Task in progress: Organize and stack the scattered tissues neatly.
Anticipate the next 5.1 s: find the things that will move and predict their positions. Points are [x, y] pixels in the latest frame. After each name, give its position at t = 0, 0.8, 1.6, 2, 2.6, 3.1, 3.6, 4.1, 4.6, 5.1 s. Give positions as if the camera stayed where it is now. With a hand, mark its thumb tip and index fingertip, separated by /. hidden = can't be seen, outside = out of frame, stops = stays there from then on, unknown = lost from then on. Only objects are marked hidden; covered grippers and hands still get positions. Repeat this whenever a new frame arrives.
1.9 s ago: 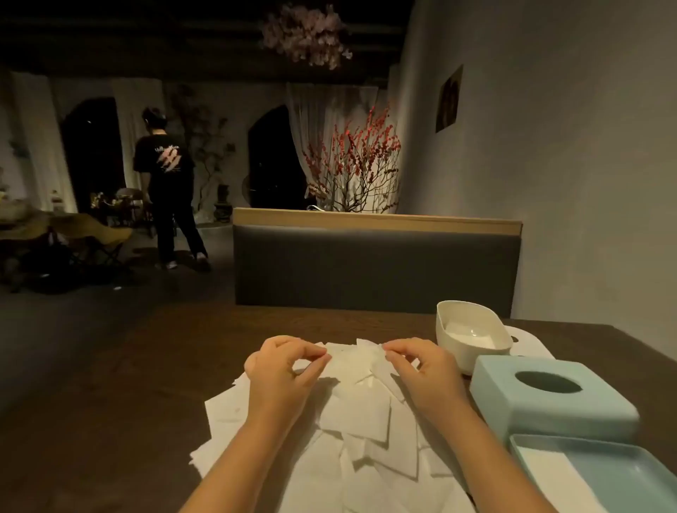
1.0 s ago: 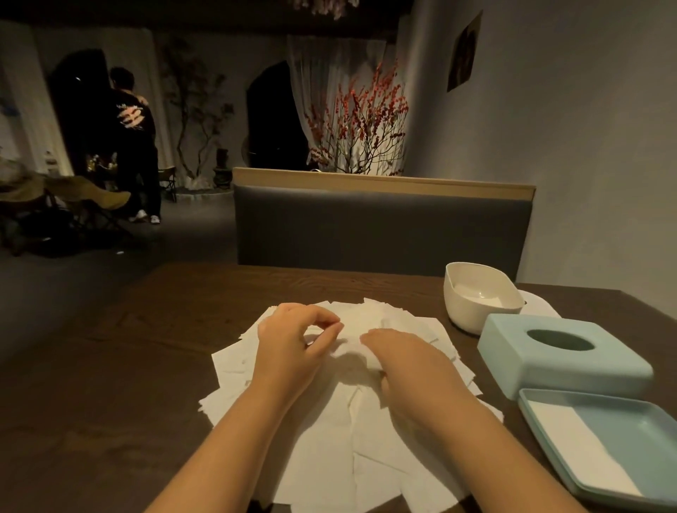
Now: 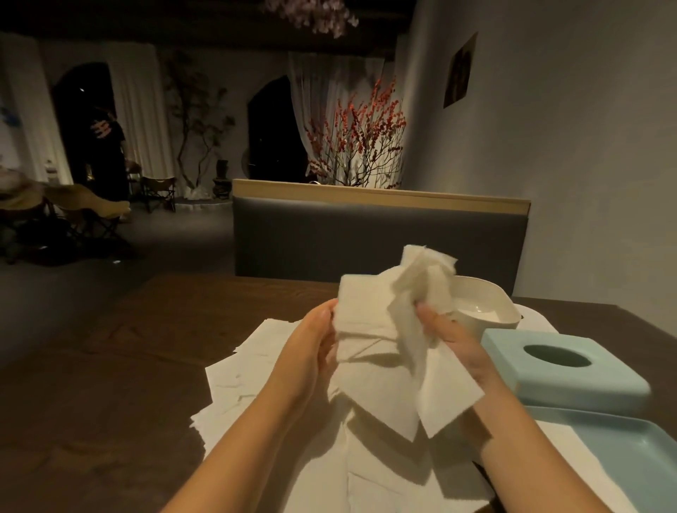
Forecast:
bunch of white tissues: [400, 344] [378, 382] [369, 346] [379, 335] [361, 350] [362, 344] [376, 372] [349, 351] [383, 352] [381, 357]
left hand: [333, 309]/[345, 313] [364, 381]/[360, 381] [356, 329]/[363, 337] [343, 326]/[353, 330] [330, 313]/[342, 314] [327, 305]/[338, 315] [379, 350]/[388, 355] [342, 344]/[348, 339] [365, 345]/[378, 338] [372, 350]/[378, 348]
right hand: [414, 306]/[399, 298] [375, 337]/[373, 329] [371, 326]/[372, 325] [399, 310]/[392, 301] [379, 330]/[375, 332] [381, 333]/[375, 328] [372, 336]/[374, 337] [430, 395]/[421, 383] [398, 312]/[395, 303] [410, 302]/[402, 317]

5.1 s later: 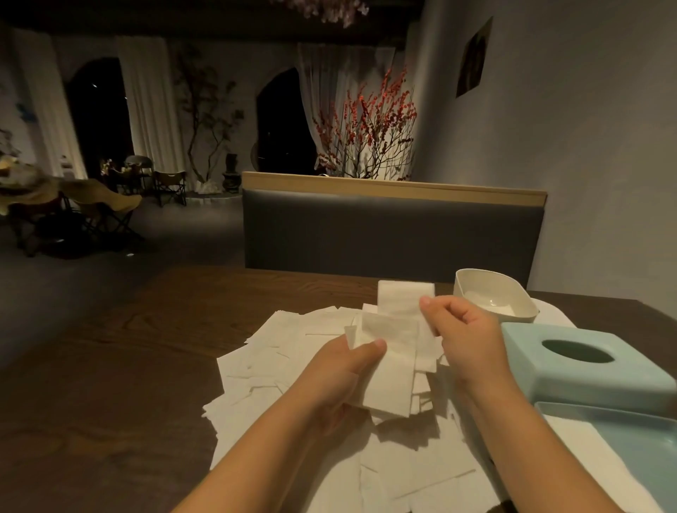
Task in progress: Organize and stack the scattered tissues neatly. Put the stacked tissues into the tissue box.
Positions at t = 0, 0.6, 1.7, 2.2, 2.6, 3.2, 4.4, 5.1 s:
bunch of white tissues: [394, 349] [376, 351] outside outside outside outside outside [618, 470]
left hand: [385, 342]/[392, 340] [347, 299]/[381, 318] [532, 496]/[509, 403] outside/[571, 431] [509, 505]/[561, 445] outside/[566, 444] [585, 388]/[566, 374] [542, 395]/[547, 387]
right hand: [424, 293]/[416, 308] [389, 318]/[389, 331] [535, 503]/[555, 450] outside/[564, 462] outside/[590, 474] outside/[570, 472] [617, 433]/[598, 413] [600, 425]/[607, 419]

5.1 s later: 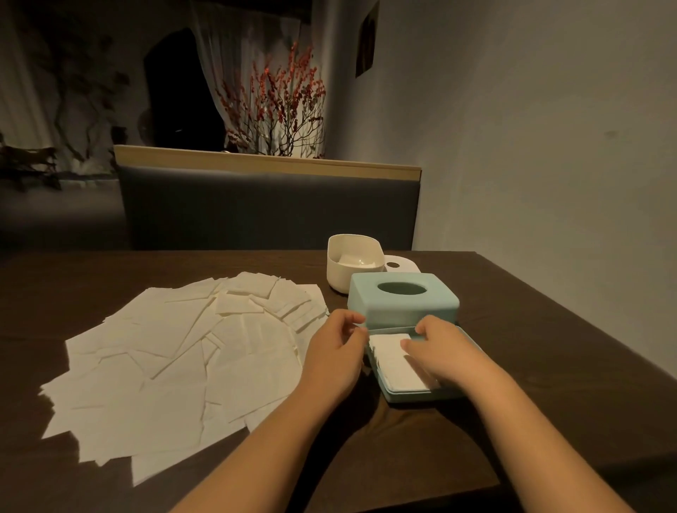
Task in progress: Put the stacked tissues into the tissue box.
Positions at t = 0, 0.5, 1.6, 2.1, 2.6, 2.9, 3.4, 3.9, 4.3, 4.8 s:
bunch of white tissues: [400, 363] [368, 354] stops
bunch of white tissues: [246, 294] [246, 294] [248, 297] [265, 264] [236, 324] [222, 300] [238, 307] [239, 310] [236, 311] [240, 325]
left hand: [360, 321]/[366, 316] [357, 316]/[357, 312] [209, 288]/[208, 288] [200, 280]/[199, 271] [225, 299]/[230, 319] [211, 302]/[220, 299] [214, 308]/[232, 314] [223, 299]/[238, 298] [204, 297]/[221, 300] [211, 293]/[228, 300]
right hand: [402, 337]/[412, 334] [360, 320]/[355, 323] [260, 303]/[256, 278] [274, 252]/[270, 252] [230, 308]/[226, 299] [256, 268]/[271, 254] [239, 261]/[243, 264] [238, 275]/[247, 282] [238, 282]/[244, 280] [228, 294]/[233, 290]

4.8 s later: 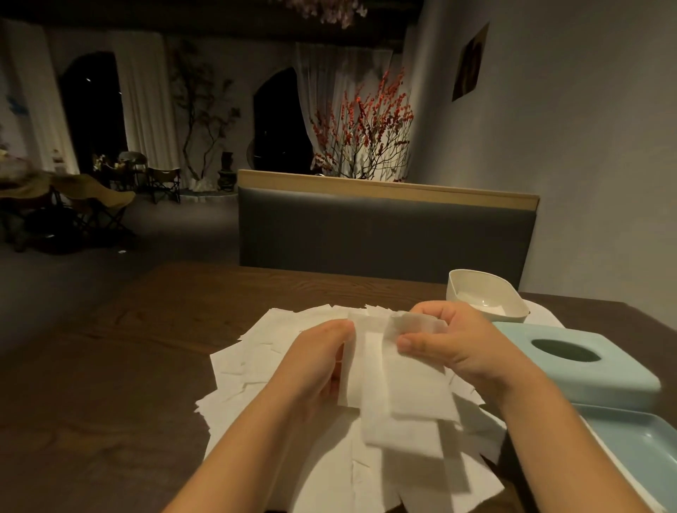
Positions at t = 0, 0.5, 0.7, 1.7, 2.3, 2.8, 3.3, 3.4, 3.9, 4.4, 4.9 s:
bunch of white tissues: [394, 376] [381, 363] [377, 355] [369, 379] [308, 318] [325, 325] [332, 332] [340, 335] [362, 327] [355, 339] [346, 333]
left hand: [365, 335]/[373, 342] [355, 342]/[375, 356] [354, 318]/[374, 329] [350, 312]/[368, 340] [305, 304]/[295, 311] [320, 313]/[313, 314] [323, 318]/[321, 322] [330, 321]/[336, 323] [324, 302]/[342, 313] [323, 312]/[330, 313] [310, 309]/[319, 308]
right hand: [389, 341]/[397, 338] [394, 303]/[392, 312] [380, 327]/[384, 325] [353, 339]/[363, 351] [386, 344]/[413, 320] [428, 360]/[426, 347] [431, 303]/[433, 291] [434, 300]/[426, 279] [385, 314]/[395, 310] [369, 338]/[372, 322] [366, 340]/[374, 321]

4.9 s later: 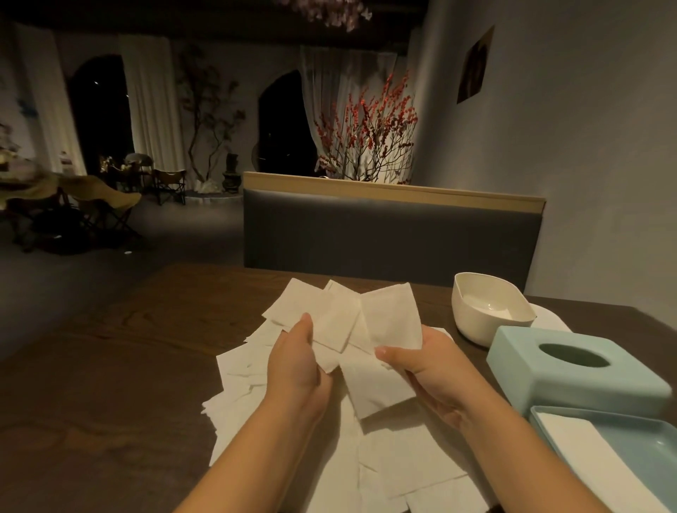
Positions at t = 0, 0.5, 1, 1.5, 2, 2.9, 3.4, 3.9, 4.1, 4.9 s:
bunch of white tissues: [351, 336] [369, 332] [351, 345] [382, 334] [373, 343] [437, 386] outside outside outside outside
left hand: [316, 312]/[325, 311] [357, 332]/[370, 322] [310, 309]/[330, 318] [363, 337]/[380, 335] [346, 318]/[364, 325] [423, 372]/[420, 360] outside/[522, 423] outside/[552, 423] outside/[542, 427] [514, 504]/[523, 435]
right hand: [372, 343]/[380, 325] [374, 342]/[375, 321] [359, 350]/[368, 331] [399, 320]/[398, 303] [391, 315]/[387, 314] [459, 399]/[455, 389] outside/[557, 482] outside/[565, 470] outside/[579, 481] outside/[577, 497]

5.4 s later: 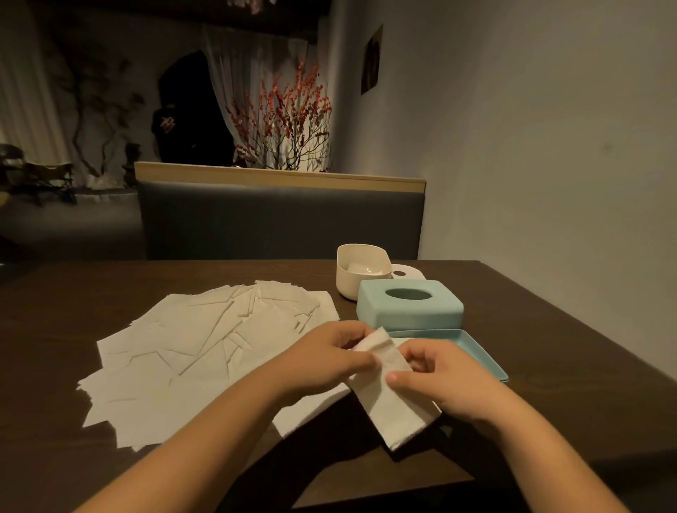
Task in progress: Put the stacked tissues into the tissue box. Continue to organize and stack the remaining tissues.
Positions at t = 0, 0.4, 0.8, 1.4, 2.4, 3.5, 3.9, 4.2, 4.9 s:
bunch of white tissues: [391, 389] [431, 346] [412, 356] [397, 350] stops
bunch of white tissues: hidden [285, 307] [285, 307] [285, 307] [285, 307] [280, 319] [274, 287] [272, 348] [271, 311]
left hand: [377, 353]/[386, 346] [372, 317]/[379, 318] [382, 339]/[383, 324] [368, 312]/[369, 307] [230, 292]/[234, 292] [226, 294]/[231, 292] [216, 278]/[233, 279] [237, 282]/[252, 296] [220, 290]/[229, 300]
right hand: [385, 377]/[381, 370] [433, 344]/[422, 341] [412, 333]/[421, 351] [377, 311]/[367, 306] [299, 335]/[275, 296] [257, 314]/[250, 297] [265, 285]/[265, 272] [260, 328]/[253, 313] [268, 292]/[270, 279]

